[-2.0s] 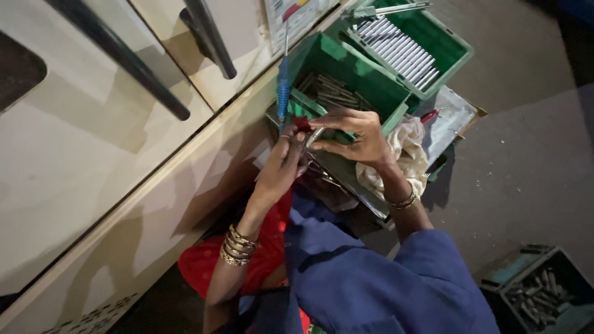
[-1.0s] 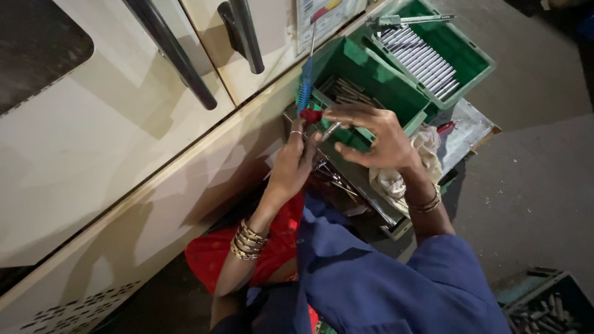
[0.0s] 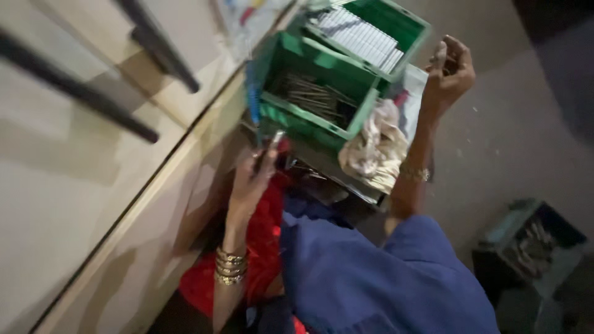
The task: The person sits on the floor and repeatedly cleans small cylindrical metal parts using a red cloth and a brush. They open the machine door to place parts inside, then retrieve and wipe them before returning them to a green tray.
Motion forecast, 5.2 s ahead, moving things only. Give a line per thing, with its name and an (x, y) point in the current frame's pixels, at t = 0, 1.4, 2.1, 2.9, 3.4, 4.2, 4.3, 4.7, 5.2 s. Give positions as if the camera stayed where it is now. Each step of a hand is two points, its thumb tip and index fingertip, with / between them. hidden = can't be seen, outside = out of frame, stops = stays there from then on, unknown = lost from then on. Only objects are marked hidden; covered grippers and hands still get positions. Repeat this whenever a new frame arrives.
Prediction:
shiny cylindrical metal tube: (269, 151) (219, 146) (201, 156) (197, 154) (202, 145) (202, 153) (199, 152) (192, 147) (178, 154)
red-handled deburring tool: (400, 98) (239, 154) (222, 157) (211, 158) (209, 153) (210, 163) (214, 159) (199, 155) (197, 152)
left hand: (272, 152)/(277, 150) (210, 161)/(239, 163) (204, 163)/(213, 154) (209, 162)/(187, 154) (209, 156)/(192, 154) (203, 165)/(188, 159) (207, 163)/(186, 161) (198, 161)/(179, 156) (187, 163)/(170, 162)
right hand: (446, 49)/(454, 40) (243, 157)/(226, 141) (220, 152)/(202, 137) (211, 155)/(192, 141) (215, 149)/(195, 135) (212, 160)/(197, 145) (216, 155)/(200, 140) (207, 148)/(185, 138) (206, 143)/(179, 134)

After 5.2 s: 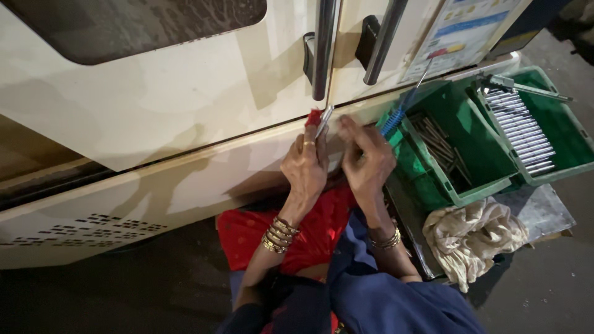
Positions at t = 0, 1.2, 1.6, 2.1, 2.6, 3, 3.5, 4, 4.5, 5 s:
shiny cylindrical metal tube: (321, 126) (315, 128) (320, 126) (321, 132) (321, 131) (327, 140) (335, 138) (336, 140) (332, 138) (320, 139)
red-handled deburring tool: (352, 135) (338, 134) (353, 141) (345, 135) (343, 137) (359, 133) (362, 140) (368, 132) (368, 130) (352, 134)
left hand: (321, 137)/(312, 128) (313, 140)/(308, 125) (321, 135)/(330, 129) (324, 141)/(321, 128) (320, 148)/(316, 130) (333, 151)/(334, 136) (334, 148)/(315, 119) (337, 150)/(320, 116) (333, 149)/(314, 115) (314, 148)/(312, 124)
right hand: (355, 133)/(348, 114) (341, 133)/(338, 116) (341, 134)/(342, 117) (343, 133)/(342, 116) (341, 136)/(339, 120) (359, 127)/(363, 111) (336, 142)/(333, 129) (356, 116)/(350, 121) (354, 117)/(343, 118) (330, 129)/(326, 122)

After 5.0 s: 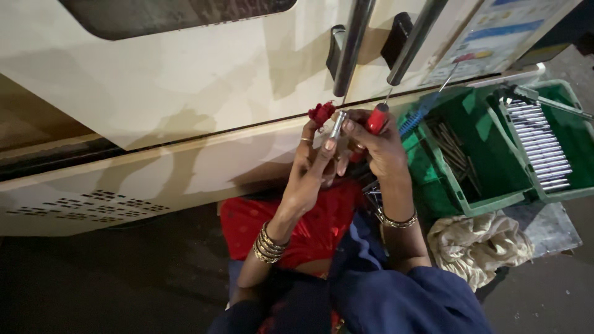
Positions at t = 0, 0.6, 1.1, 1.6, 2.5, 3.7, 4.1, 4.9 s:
shiny cylindrical metal tube: (335, 133) (329, 132) (333, 132) (357, 136) (412, 155) (404, 144) (390, 144) (389, 140)
red-handled deburring tool: (371, 130) (365, 126) (372, 122) (387, 135) (524, 217) (525, 206) stops
left hand: (329, 142)/(327, 117) (331, 144)/(299, 113) (336, 145)/(312, 119) (352, 146)/(350, 124) (409, 143)/(420, 158) (387, 158)/(378, 134) (373, 155)/(362, 129) (367, 154)/(352, 129)
right hand: (346, 123)/(342, 116) (332, 127)/(332, 120) (345, 115)/(343, 121) (360, 133)/(360, 127) (558, 203)/(555, 202) (413, 144)/(403, 139) (399, 141)/(393, 137) (398, 131)/(399, 126)

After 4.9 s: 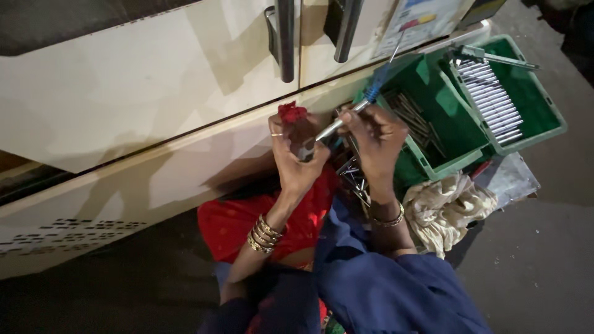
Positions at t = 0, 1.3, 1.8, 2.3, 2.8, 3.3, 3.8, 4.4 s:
shiny cylindrical metal tube: (338, 123) (344, 112) (338, 118) (338, 116) (334, 119) (330, 135) (337, 111) (337, 117)
left hand: (320, 141)/(299, 118) (313, 134)/(290, 113) (328, 135)/(317, 121) (318, 132)/(311, 121) (328, 138)/(300, 113) (302, 115)/(310, 90) (322, 128)/(297, 97) (320, 131)/(301, 101)
right hand: (345, 113)/(346, 108) (349, 99)/(355, 107) (345, 105)/(349, 108) (341, 112)/(340, 106) (341, 112)/(341, 109) (320, 130)/(325, 118) (338, 115)/(340, 103) (340, 113)/(342, 103)

